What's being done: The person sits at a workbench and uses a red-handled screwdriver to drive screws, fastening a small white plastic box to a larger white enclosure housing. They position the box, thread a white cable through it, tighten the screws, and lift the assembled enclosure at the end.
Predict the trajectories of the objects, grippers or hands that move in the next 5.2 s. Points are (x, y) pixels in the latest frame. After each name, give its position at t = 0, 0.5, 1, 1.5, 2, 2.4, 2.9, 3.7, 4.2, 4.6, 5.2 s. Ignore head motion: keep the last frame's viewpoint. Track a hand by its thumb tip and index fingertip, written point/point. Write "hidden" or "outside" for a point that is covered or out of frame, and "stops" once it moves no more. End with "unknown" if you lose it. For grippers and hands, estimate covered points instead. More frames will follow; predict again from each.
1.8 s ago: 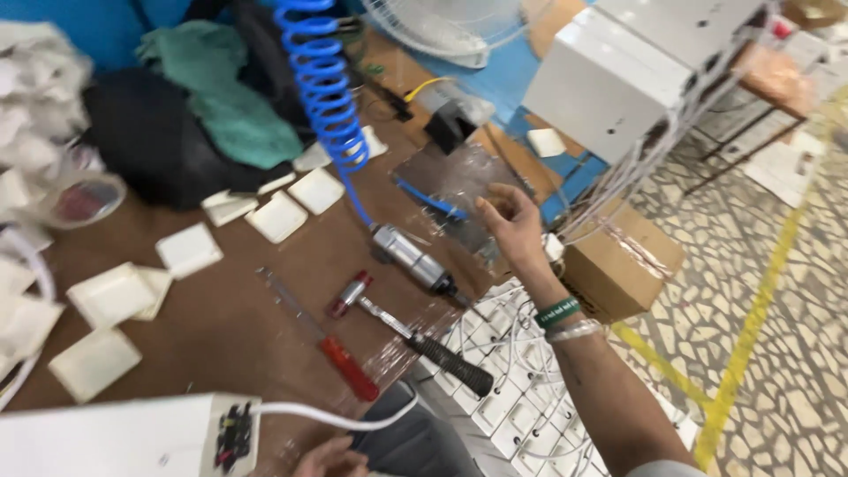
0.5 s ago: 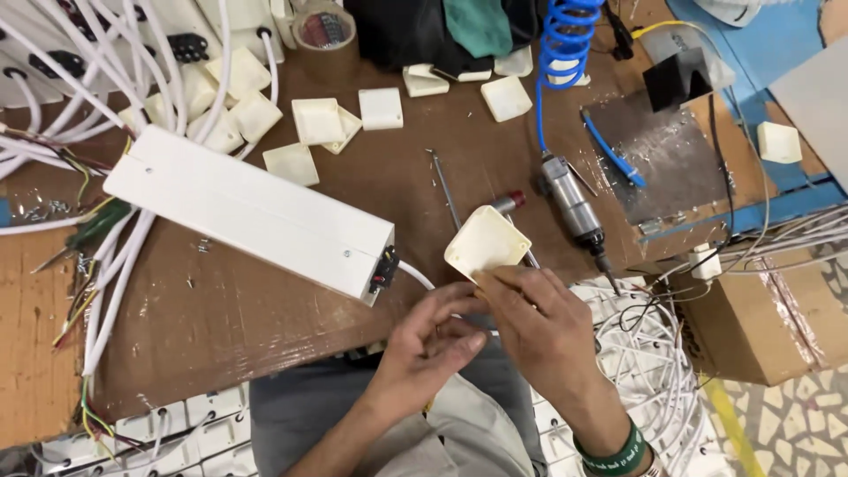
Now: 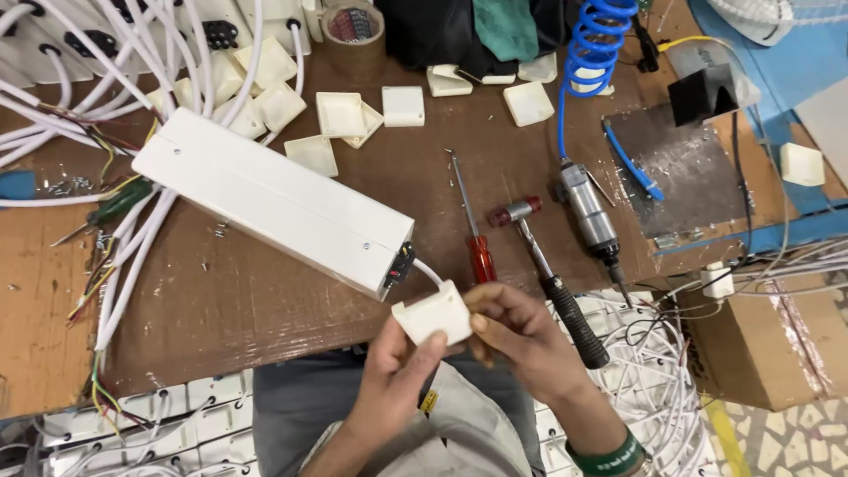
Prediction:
small white plastic box cover: (433, 317) (423, 324) (428, 328) (424, 354) (468, 297) (470, 299) (472, 302) (483, 313) (458, 352) (475, 339) (500, 311)
red-handled screwdriver: (474, 236) (489, 218) (492, 228) (521, 290) (546, 353) (553, 358) (568, 352) (558, 361) (539, 316) (511, 302) (569, 273)
large white enclosure housing with cable: (274, 203) (274, 203) (274, 203) (274, 203) (274, 203) (274, 203) (274, 203) (274, 203) (274, 203) (274, 203) (327, 203)
left hand: (438, 344)/(442, 309) (427, 344)/(436, 318) (429, 342)/(438, 324) (420, 289)/(446, 312) (459, 231)/(485, 230) (468, 240)/(482, 240) (472, 247)/(480, 247) (480, 259)/(485, 257) (445, 306)/(462, 293) (472, 345)/(463, 300) (307, 257)/(341, 155)
right hand: (473, 325)/(461, 308) (484, 233)/(492, 218) (489, 249)/(502, 217) (531, 314)/(524, 290) (564, 389)/(552, 357) (569, 390)/(556, 354) (584, 385)/(570, 347) (584, 382)/(568, 354) (529, 357)/(527, 333) (480, 352)/(504, 335) (511, 316)/(538, 307)

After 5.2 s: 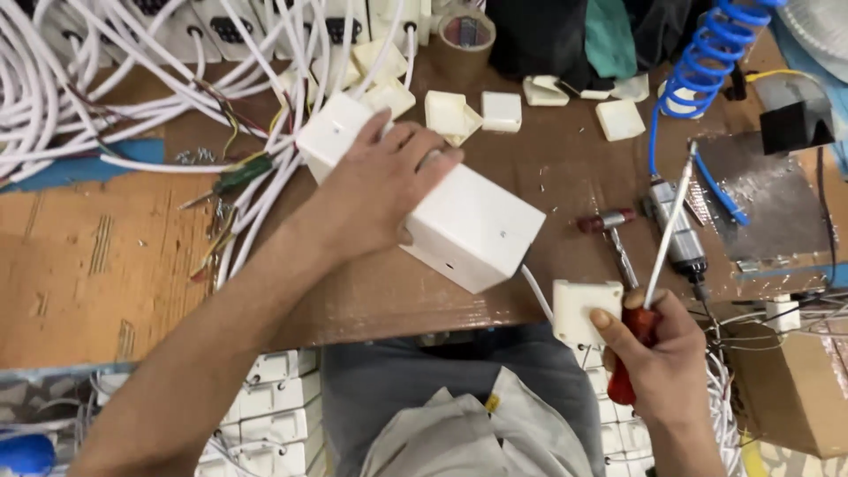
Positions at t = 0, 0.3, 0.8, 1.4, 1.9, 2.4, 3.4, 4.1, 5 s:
small white plastic box cover: (587, 313) (584, 308) (547, 240) (536, 238) (534, 225) (550, 209) (541, 209) (550, 218) (544, 201)
red-handled screwdriver: (652, 285) (654, 283) (605, 207) (588, 206) (588, 217) (596, 238) (598, 216) (609, 233) (584, 226)
large white enclosure housing with cable: (421, 193) (408, 176) (424, 168) (419, 176) (422, 169) (434, 165) (429, 151) (427, 151) (420, 154)
left hand: (404, 241)/(457, 148) (390, 222)/(442, 128) (442, 239)/(480, 137) (536, 246)/(508, 225) (529, 230)/(513, 219) (526, 221)/(518, 207) (500, 237)/(559, 127) (542, 250)/(537, 196) (510, 258)/(569, 163)
right hand: (599, 318)/(627, 313) (600, 316)/(627, 309) (558, 250)/(586, 240) (552, 239)/(565, 229) (552, 232)/(566, 226) (552, 243)/(563, 243) (513, 242)/(569, 216) (521, 260)/(570, 219) (569, 223)/(556, 221)

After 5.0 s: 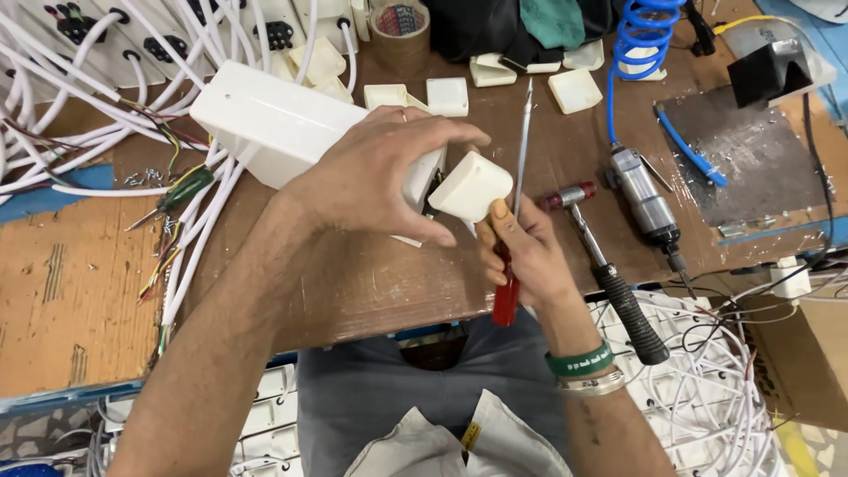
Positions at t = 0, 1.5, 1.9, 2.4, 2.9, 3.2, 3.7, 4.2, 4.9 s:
small white plastic box cover: (470, 187) (447, 196) (449, 201) (448, 203) (449, 203) (457, 197) (445, 194) stops
red-handled screwdriver: (515, 209) (541, 334) (574, 278) (581, 271) (582, 259) (578, 234) (564, 217) (568, 219) (562, 234)
left hand: (436, 249)/(479, 142) (419, 237)/(476, 150) (423, 237)/(482, 139) (417, 239)/(479, 143) (415, 242)/(481, 150) (423, 234)/(491, 136) (415, 228)/(481, 141) (421, 228)/(482, 148) (420, 223)/(473, 148)
right hand: (498, 208)/(487, 207) (542, 384)/(551, 347) (592, 326)/(600, 281) (603, 316)/(611, 271) (601, 298)/(605, 254) (606, 273)/(607, 229) (597, 252)/(590, 210) (598, 252)/(589, 211) (590, 278)/(606, 237)

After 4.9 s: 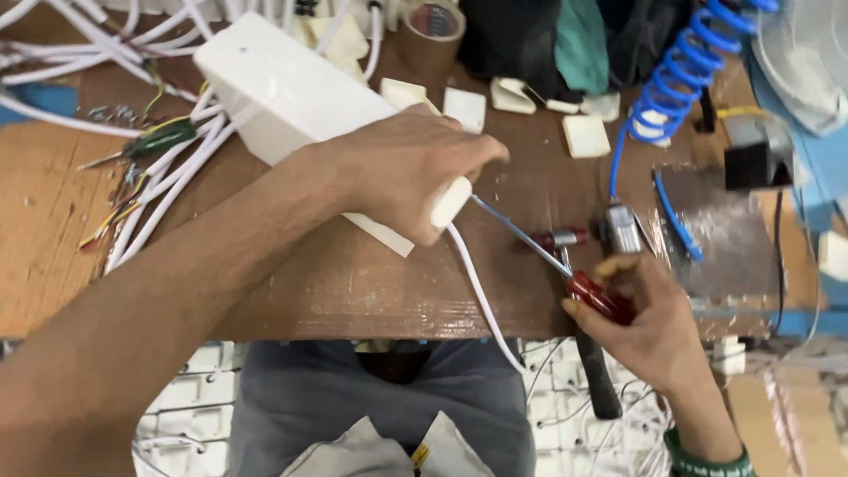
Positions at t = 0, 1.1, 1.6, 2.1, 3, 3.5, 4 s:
small white plastic box cover: (450, 203) (447, 203) (442, 210) (431, 222) (425, 220) (428, 219) (434, 219)
red-handled screwdriver: (556, 264) (560, 258) (565, 257) (560, 271) (572, 266) stops
large white enclosure housing with cable: (318, 126) (307, 126) (308, 127) (307, 149) (299, 142) (302, 141) (308, 135)
left hand: (421, 226)/(492, 162) (406, 235)/(485, 160) (422, 238)/(496, 166) (426, 242)/(494, 173) (421, 257)/(494, 169) (422, 258)/(499, 168) (423, 249)/(503, 169)
right hand: (575, 312)/(599, 276) (577, 300)/(593, 268) (587, 289)/(608, 267) (589, 300)/(605, 279) (598, 292)/(607, 280) (605, 281)/(605, 273) (600, 293)/(600, 277)

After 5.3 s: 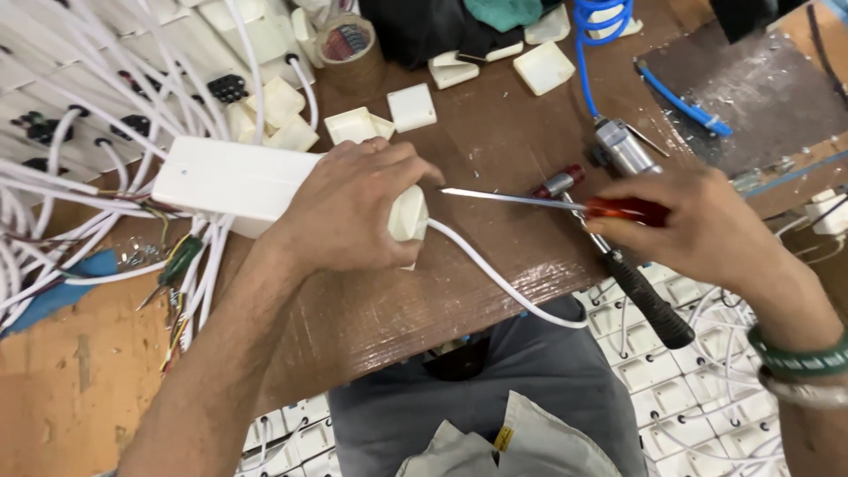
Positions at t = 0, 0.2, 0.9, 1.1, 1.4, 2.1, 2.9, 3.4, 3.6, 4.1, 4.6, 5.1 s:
small white plastic box cover: (408, 215) (403, 212) (393, 213) (393, 213) (393, 213) (393, 213) (393, 213) (393, 213) (393, 213) (393, 213) (393, 213) (387, 206)
red-handled screwdriver: (563, 204) (589, 213) (595, 248) (585, 248) (582, 267) (579, 294) (589, 299) (597, 301) (574, 314) (524, 295) (543, 291) (533, 281)
large white enclosure housing with cable: (276, 195) (268, 195) (276, 190) (276, 190) (276, 190) (276, 190) (276, 190) (276, 190) (276, 190) (276, 190) (276, 190) (304, 221)
left hand: (414, 246)/(431, 183) (417, 248)/(428, 174) (466, 194)/(463, 195) (467, 194)/(466, 191) (467, 200)/(461, 195) (482, 197)/(496, 198) (484, 213)/(494, 202) (498, 231)/(502, 209) (465, 246)/(476, 241) (411, 257)/(421, 245) (411, 284)/(422, 252) (360, 232)/(381, 181)
right hand: (598, 230)/(596, 203) (608, 243)/(603, 242) (601, 283)/(594, 286) (593, 286)/(586, 289) (586, 302)/(583, 302) (594, 338)/(603, 318) (610, 342)/(610, 325) (616, 340)/(630, 310) (592, 350)/(600, 317) (552, 321)/(546, 296) (565, 324)/(564, 294) (554, 317)/(554, 288)

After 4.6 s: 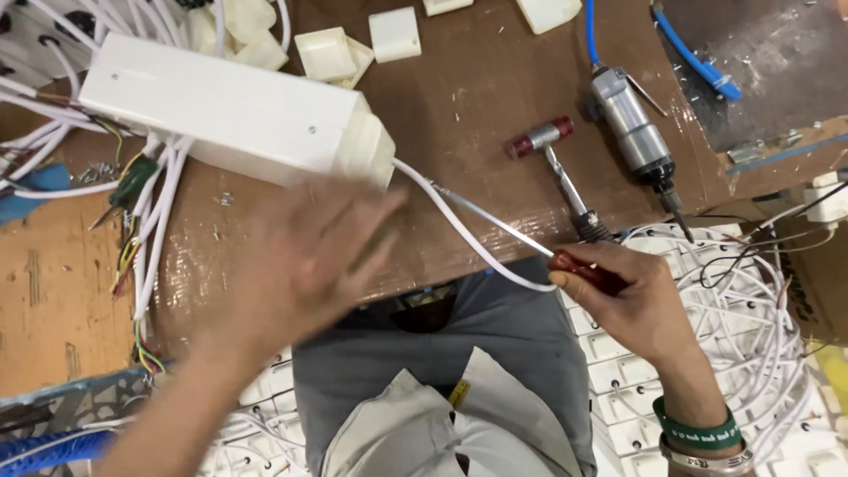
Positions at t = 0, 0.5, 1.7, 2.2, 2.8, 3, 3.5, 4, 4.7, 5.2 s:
small white plastic box cover: (367, 150) (374, 143) (380, 102) (378, 102) hidden hidden hidden hidden hidden hidden
red-handled screwdriver: (537, 246) (526, 236) (506, 170) (495, 140) (487, 115) (483, 123) (488, 129) (495, 114) (495, 125) (497, 156)
large white enclosure housing with cable: (228, 113) (278, 150) (298, 130) (295, 131) (298, 134) (297, 134) (284, 140) (299, 139) (294, 140) (263, 137)
left hand: (391, 227)/(402, 191) (344, 170)/(369, 113) (376, 128)/(386, 84) (368, 128)/(382, 86) (374, 133)/(393, 63) (373, 132)/(392, 60) (370, 144)/(394, 55) (386, 137)/(400, 65) (382, 134)/(397, 64) (378, 100)/(373, 75)
right hand: (555, 282)/(558, 252) (544, 275)/(548, 245) (533, 202)/(532, 175) (528, 167)/(516, 129) (514, 138)/(504, 101) (515, 143)/(503, 110) (523, 149)/(512, 120) (525, 133)/(512, 100) (531, 139)/(521, 113) (541, 186)/(538, 155)

